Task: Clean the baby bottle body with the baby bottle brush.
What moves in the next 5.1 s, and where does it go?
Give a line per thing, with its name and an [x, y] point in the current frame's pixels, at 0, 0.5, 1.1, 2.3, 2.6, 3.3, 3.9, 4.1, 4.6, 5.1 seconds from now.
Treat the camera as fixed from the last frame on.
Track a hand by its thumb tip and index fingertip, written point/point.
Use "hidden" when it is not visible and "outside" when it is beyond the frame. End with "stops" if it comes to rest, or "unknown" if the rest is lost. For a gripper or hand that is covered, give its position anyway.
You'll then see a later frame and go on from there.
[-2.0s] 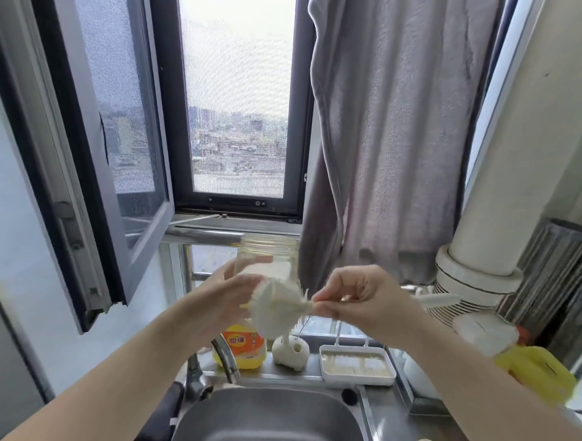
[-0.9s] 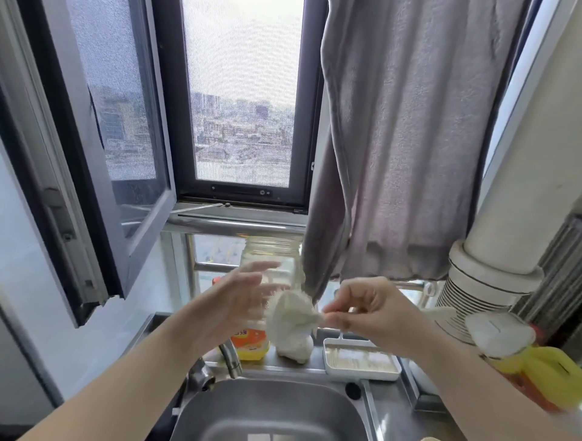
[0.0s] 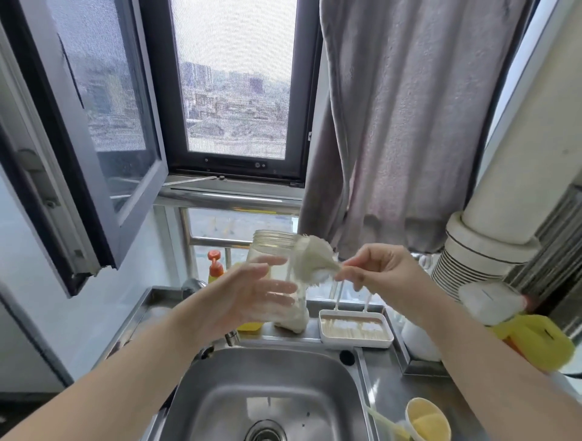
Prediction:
clear glass baby bottle body: [273, 275] [272, 261] [284, 259] [279, 254] [282, 245] [277, 267] [287, 282] [279, 281] [284, 287] [280, 277]
white long-handled bottle brush: [315, 261] [303, 294] [318, 262] [299, 296] [290, 280] [321, 265] [310, 274] [318, 310] [330, 276] [313, 271]
left hand: [276, 277]/[288, 264] [271, 263]/[293, 250] [290, 261]/[287, 243] [276, 271]/[297, 249] [276, 273]/[302, 254] [267, 263]/[297, 249] [295, 284]/[297, 268] [282, 292]/[292, 268] [280, 287]/[296, 274] [275, 273]/[299, 260]
right hand: [338, 277]/[342, 275] [333, 302]/[336, 297] [343, 279]/[344, 278] [331, 303]/[334, 298] [327, 290]/[329, 284] [346, 280]/[350, 281] [335, 289]/[343, 288] [342, 319]/[349, 314] [354, 290]/[358, 287] [342, 286]/[345, 284]

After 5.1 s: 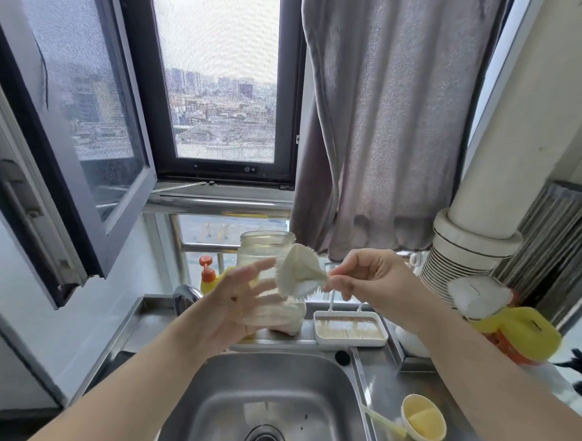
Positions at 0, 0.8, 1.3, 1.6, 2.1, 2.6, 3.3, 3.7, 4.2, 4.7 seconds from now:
clear glass baby bottle body: [268, 280] [278, 291] [268, 285] [273, 270] [265, 290] [269, 280] [280, 267] [272, 266] [263, 279] [265, 274]
white long-handled bottle brush: [301, 272] [309, 265] [298, 320] [288, 296] [305, 322] [319, 272] [295, 297] [287, 294] [302, 300] [292, 299]
left hand: [262, 275]/[289, 262] [282, 302]/[291, 277] [270, 298]/[290, 277] [275, 291]/[292, 278] [256, 305]/[285, 282] [253, 273]/[290, 270] [289, 302]/[300, 281] [274, 278]/[287, 274] [272, 274]/[251, 248] [263, 263]/[253, 245]
right hand: [329, 286]/[333, 284] [336, 286]/[338, 285] [324, 324]/[331, 320] [320, 307]/[327, 301] [331, 325]/[337, 320] [343, 287]/[348, 286] [325, 308]/[331, 306] [317, 306]/[325, 303] [330, 308]/[336, 304] [324, 309]/[330, 306]

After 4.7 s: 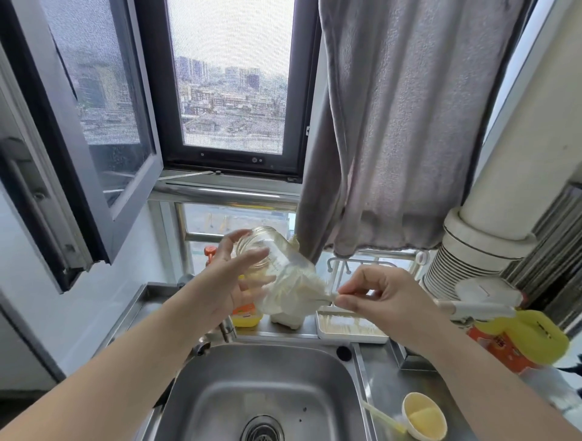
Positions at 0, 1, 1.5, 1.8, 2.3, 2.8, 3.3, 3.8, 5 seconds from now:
clear glass baby bottle body: [273, 266] [271, 261] [267, 261] [272, 258] [270, 262] [263, 269] [260, 266] [264, 266] [270, 268]
white long-handled bottle brush: [301, 293] [309, 267] [301, 262] [291, 273] [281, 301] [304, 268] [285, 275] [285, 292] [269, 303]
left hand: [272, 254]/[262, 237] [269, 280]/[260, 239] [262, 255]/[256, 253] [255, 232]/[259, 239] [260, 247]/[266, 242] [259, 252]/[270, 248] [252, 256]/[256, 253] [254, 247]/[262, 241] [272, 258]/[279, 249]
right hand: [333, 304]/[339, 301] [334, 281]/[341, 281] [326, 274]/[329, 273] [316, 285]/[325, 285] [311, 306]/[317, 302] [329, 276]/[335, 273] [315, 285]/[320, 280] [313, 299]/[318, 295] [297, 307]/[304, 301]

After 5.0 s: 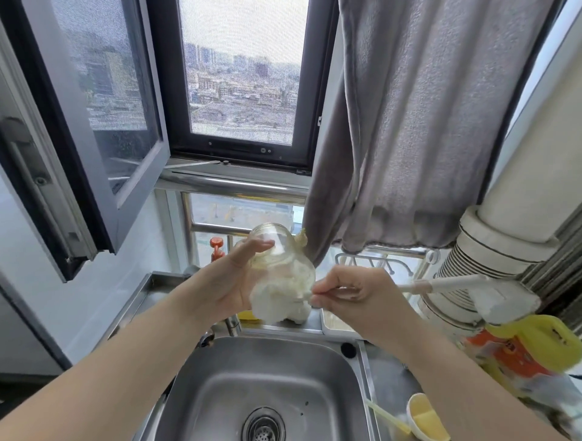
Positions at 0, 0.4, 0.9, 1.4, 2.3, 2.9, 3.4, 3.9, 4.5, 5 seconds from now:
clear glass baby bottle body: [279, 264] [274, 267] [261, 267] [257, 271] [257, 273] [256, 281] [263, 282] [270, 311] [283, 354] [332, 392]
white long-handled bottle brush: [277, 300] [268, 307] [299, 283] [287, 276] [273, 311] [294, 278] [272, 306] [296, 290] [313, 300] [383, 345]
left hand: [283, 254]/[288, 243] [280, 254]/[271, 239] [267, 247]/[259, 240] [275, 249]/[250, 239] [264, 249]/[237, 237] [270, 253]/[251, 250] [276, 265]/[258, 256] [272, 345]/[266, 252] [296, 390]/[285, 322] [344, 422]/[332, 364]
right hand: [307, 306]/[314, 300] [296, 310]/[303, 291] [324, 292]/[337, 294] [312, 288]/[324, 287] [301, 322]/[310, 320] [319, 292]/[330, 292] [299, 318]/[308, 315] [322, 296]/[332, 302] [335, 332]/[335, 328] [396, 379]/[394, 369]

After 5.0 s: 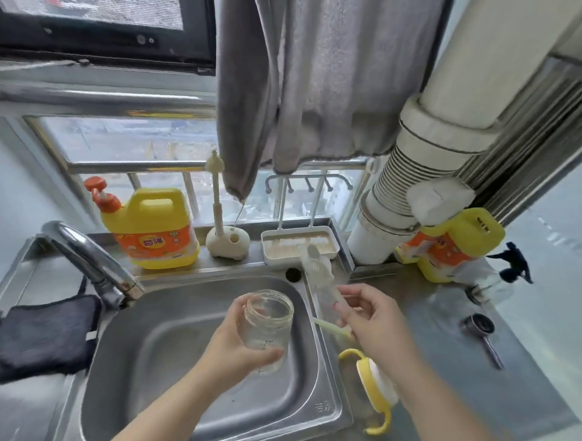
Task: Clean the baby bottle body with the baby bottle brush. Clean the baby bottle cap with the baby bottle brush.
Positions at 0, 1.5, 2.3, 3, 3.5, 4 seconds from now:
clear glass baby bottle body: [266, 331] [344, 288] stops
white long-handled bottle brush: [318, 271] [384, 283] [404, 346] [212, 299] [202, 255] [226, 256]
yellow and white bottle cap with handles: [376, 386] [376, 386] [377, 388] [191, 296] [173, 289] [177, 280]
left hand: [281, 357]/[266, 300] [329, 305]/[329, 281] [381, 378]/[381, 386] [208, 298]/[214, 298] [172, 298]/[188, 292] [172, 299]/[187, 301]
right hand: [334, 303]/[331, 294] [396, 317]/[393, 308] [417, 387]/[417, 378] [247, 321]/[228, 295] [235, 282]/[215, 267] [250, 275]/[231, 263]

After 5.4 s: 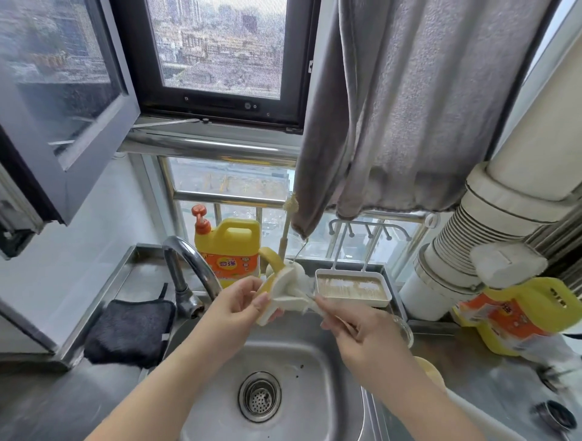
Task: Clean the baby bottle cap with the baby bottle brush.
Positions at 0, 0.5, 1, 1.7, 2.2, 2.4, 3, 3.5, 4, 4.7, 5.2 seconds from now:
white long-handled bottle brush: [296, 282] [295, 261] [300, 268] [296, 273] [327, 258] [323, 263] [325, 259] [309, 259] [325, 262] [342, 232] [305, 267]
yellow and white bottle cap with handles: [272, 293] [273, 283] [274, 284] [273, 279] [293, 265] [290, 279] [300, 282] [294, 283] [295, 273] [304, 310] [281, 300]
left hand: [272, 294]/[283, 294] [275, 288]/[280, 290] [280, 280]/[284, 278] [270, 277]/[283, 272] [283, 284]/[292, 271] [290, 298]/[299, 261] [292, 293]/[294, 296] [289, 293]/[276, 299] [278, 291]/[279, 289] [281, 317]/[287, 296] [275, 290]/[279, 298]
right hand: [326, 320]/[307, 292] [320, 291]/[308, 267] [325, 300]/[309, 276] [320, 305]/[307, 283] [350, 288]/[340, 269] [346, 295]/[336, 276] [348, 297]/[335, 271] [336, 294]/[323, 270] [346, 286]/[334, 271] [313, 274]/[321, 299] [322, 283]/[316, 251]

